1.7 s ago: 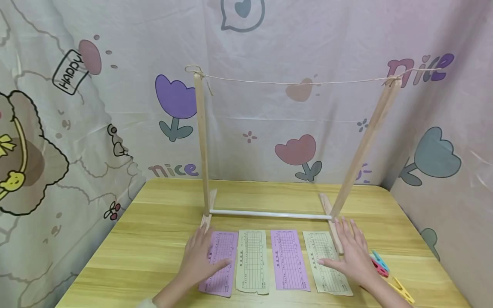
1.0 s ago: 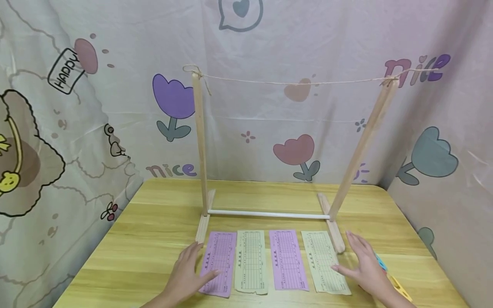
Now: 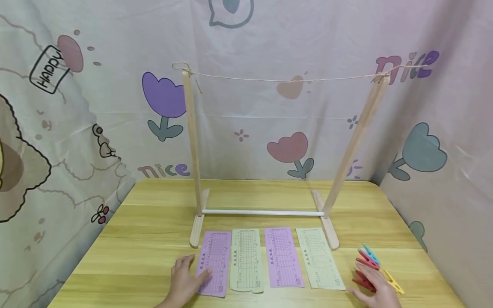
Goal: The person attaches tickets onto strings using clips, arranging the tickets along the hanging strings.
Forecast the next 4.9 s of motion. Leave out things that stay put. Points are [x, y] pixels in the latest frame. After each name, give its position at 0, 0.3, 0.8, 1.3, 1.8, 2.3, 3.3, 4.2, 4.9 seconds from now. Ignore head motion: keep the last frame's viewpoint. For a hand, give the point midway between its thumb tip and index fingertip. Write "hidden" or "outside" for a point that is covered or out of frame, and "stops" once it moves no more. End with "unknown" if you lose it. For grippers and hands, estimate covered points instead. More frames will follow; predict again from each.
purple paper ticket: [214, 263] [214, 263] [216, 263] [214, 265] [214, 265] [214, 266] [213, 265] [211, 252] [215, 217]
red clothespin: [363, 280] [363, 280] [363, 281] [363, 280] [363, 280] [363, 280] [357, 263] [330, 241] [308, 209]
left hand: [196, 266] [196, 265] [197, 262] [195, 264] [197, 266] [196, 264] [194, 266] [193, 248] [195, 215]
right hand: [350, 282] [355, 284] [357, 284] [353, 281] [352, 281] [352, 281] [347, 268] [325, 238] [305, 207]

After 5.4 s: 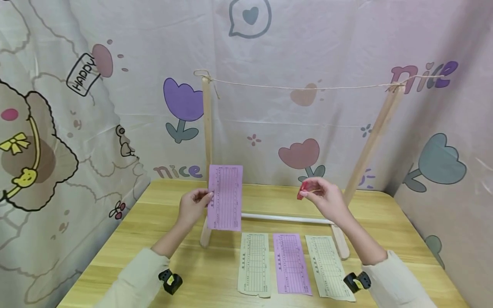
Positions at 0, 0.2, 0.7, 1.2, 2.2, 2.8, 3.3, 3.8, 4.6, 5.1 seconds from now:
purple paper ticket: [225, 198] [224, 190] [227, 176] [229, 155] [228, 132] [231, 131] [226, 134] [228, 135] [229, 132] [229, 128]
red clothespin: [302, 191] [296, 181] [279, 159] [266, 127] [245, 80] [242, 76] [238, 78] [240, 85] [235, 89] [235, 90]
left hand: [206, 196] [205, 188] [208, 173] [207, 151] [207, 128] [210, 127] [206, 130] [208, 130] [210, 127] [210, 123]
right hand: [298, 190] [292, 180] [277, 157] [263, 124] [242, 72] [239, 69] [235, 70] [236, 74] [231, 77] [229, 80]

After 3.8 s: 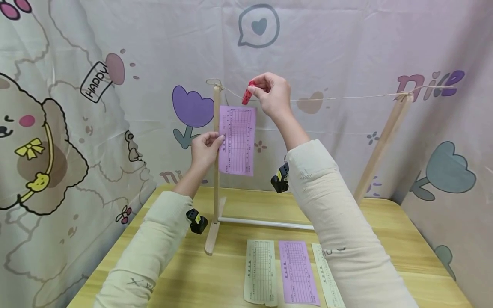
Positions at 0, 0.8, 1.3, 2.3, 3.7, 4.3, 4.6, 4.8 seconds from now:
purple paper ticket: [237, 141] [238, 138] [238, 135] [240, 135] [244, 133] stops
left hand: [216, 136] [218, 133] [219, 129] [221, 131] [213, 138] [211, 154] [217, 164] [219, 171]
right hand: [245, 82] [241, 85] [238, 87] [239, 86] [261, 97] [275, 128] [284, 147] [290, 157]

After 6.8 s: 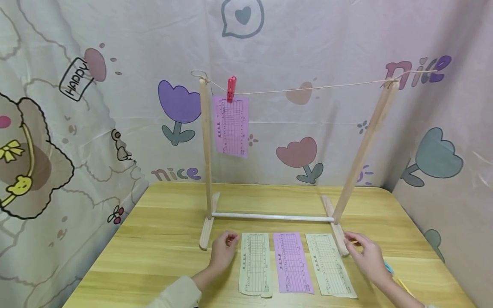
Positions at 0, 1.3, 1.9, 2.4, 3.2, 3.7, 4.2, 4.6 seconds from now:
pale yellow paper ticket: [255, 264] [255, 264] [251, 264] [246, 261] stops
left hand: [234, 241] [240, 253] [238, 253] [233, 249] [231, 252] stops
right hand: [343, 240] [370, 263] [370, 267] [367, 267] [362, 264] stops

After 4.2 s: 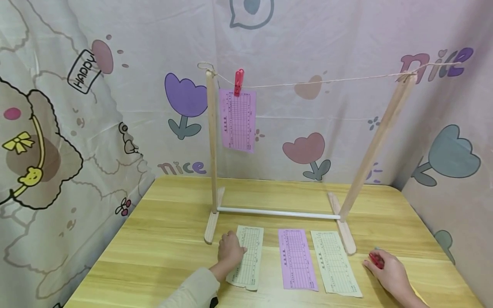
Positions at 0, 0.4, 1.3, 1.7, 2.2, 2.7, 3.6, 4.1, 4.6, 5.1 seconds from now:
pale yellow paper ticket: [246, 258] [247, 257] [246, 257] [247, 256] [245, 257] [249, 248] [258, 228] [261, 217] [265, 206] [266, 196]
red clothespin: [377, 260] [377, 260] [375, 259] [376, 258] [374, 250] [363, 241] [337, 217] [323, 202] [312, 189] [305, 170]
left hand: [236, 247] [235, 248] [236, 249] [235, 245] [233, 245] [236, 237] [242, 219] [245, 208] [249, 197] [250, 186]
right hand: [366, 262] [365, 261] [365, 261] [365, 261] [364, 251] [358, 240] [335, 215] [321, 201] [310, 187] [304, 166]

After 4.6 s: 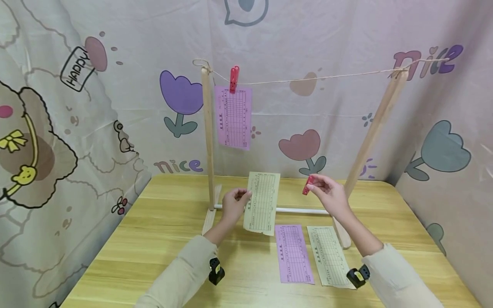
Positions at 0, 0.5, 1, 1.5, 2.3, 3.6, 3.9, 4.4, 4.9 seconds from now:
pale yellow paper ticket: [261, 203] [262, 192] [262, 177] [264, 167] [266, 150] [269, 136] [268, 133] [266, 129] [267, 127]
red clothespin: [308, 185] [300, 166] [300, 146] [300, 124] [291, 86] [276, 76] [275, 80] [272, 82] [270, 85]
left hand: [246, 194] [246, 183] [245, 167] [245, 157] [248, 141] [249, 126] [249, 124] [247, 119] [248, 116]
right hand: [306, 183] [299, 162] [298, 142] [299, 119] [290, 79] [273, 66] [271, 68] [268, 70] [265, 73]

